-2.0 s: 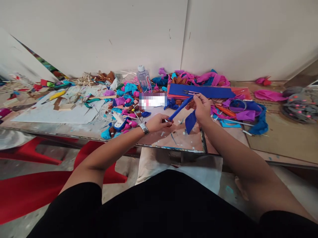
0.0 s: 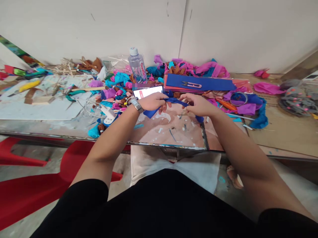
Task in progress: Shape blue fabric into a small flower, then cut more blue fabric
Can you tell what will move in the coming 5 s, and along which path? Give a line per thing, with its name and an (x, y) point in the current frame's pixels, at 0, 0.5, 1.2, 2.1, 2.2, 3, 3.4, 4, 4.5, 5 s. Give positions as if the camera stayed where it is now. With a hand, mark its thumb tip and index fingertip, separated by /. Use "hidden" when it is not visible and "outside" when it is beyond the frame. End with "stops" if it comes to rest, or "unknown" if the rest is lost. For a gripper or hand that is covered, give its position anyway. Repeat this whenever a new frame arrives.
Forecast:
blue fabric strip: (174, 100) (180, 104) (175, 109) (170, 112) (172, 110) (170, 112) (168, 115) (172, 112) (172, 113) (170, 114)
left hand: (165, 106)/(170, 108) (173, 112)/(172, 114) (174, 111)/(173, 116) (177, 109)/(172, 113) (175, 111)/(172, 113) (171, 111)/(172, 115) (176, 110)/(173, 115) (176, 112)/(173, 115) stops

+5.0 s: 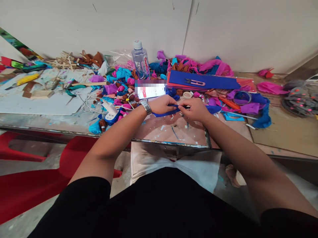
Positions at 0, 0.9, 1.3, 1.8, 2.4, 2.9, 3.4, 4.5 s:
blue fabric strip: (173, 112) (170, 113) (169, 112) (169, 113) (168, 111) (171, 110) (176, 106) (175, 104)
left hand: (177, 110)/(175, 113) (177, 107)/(177, 110) (178, 108)/(177, 111) (179, 106)/(176, 110) (178, 103)/(175, 108) (178, 103)/(174, 106) (180, 103)/(178, 104) (177, 107)/(177, 105)
right hand: (180, 108)/(179, 110) (180, 105)/(177, 105) (180, 106)/(177, 105) (180, 105)/(178, 106) (179, 105)/(177, 104) (180, 105)/(178, 104) stops

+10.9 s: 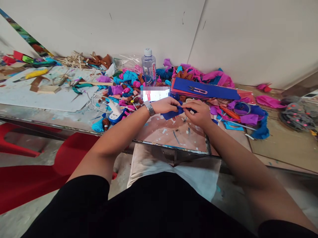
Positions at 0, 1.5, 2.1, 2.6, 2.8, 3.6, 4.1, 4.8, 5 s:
left hand: (178, 112)/(181, 113) (182, 106)/(179, 111) (183, 105)/(181, 109) (182, 109)/(177, 112) (182, 109)/(178, 112) (182, 107)/(181, 107) (182, 109)/(179, 112) (183, 107)/(180, 110) (183, 107)/(180, 110)

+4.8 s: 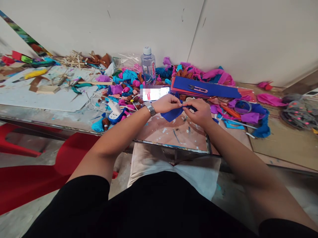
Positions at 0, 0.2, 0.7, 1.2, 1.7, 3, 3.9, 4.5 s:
blue fabric strip: (175, 114) (175, 113) (180, 109) (181, 110) (179, 112) (176, 112) (178, 111) (182, 108)

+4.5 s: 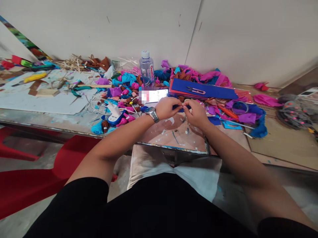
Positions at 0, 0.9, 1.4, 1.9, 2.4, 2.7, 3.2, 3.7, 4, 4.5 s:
blue fabric strip: (181, 109) (181, 110) (180, 111) (181, 110) (181, 107) (181, 108) (180, 110) (182, 101) stops
left hand: (182, 107)/(181, 108) (182, 109)/(181, 111) (180, 109)/(180, 110) (181, 108)/(180, 109) (174, 105)/(178, 104) (175, 106)/(178, 106) (177, 110)/(179, 111) (178, 93)/(172, 100) (181, 95)/(175, 99) (180, 91)/(172, 95)
right hand: (184, 107)/(182, 107) (184, 110)/(184, 111) (183, 110)/(182, 109) (184, 108)/(183, 108) (185, 106)/(185, 107) (185, 106)/(185, 107) (182, 109)/(182, 109) (191, 102)/(189, 102) stops

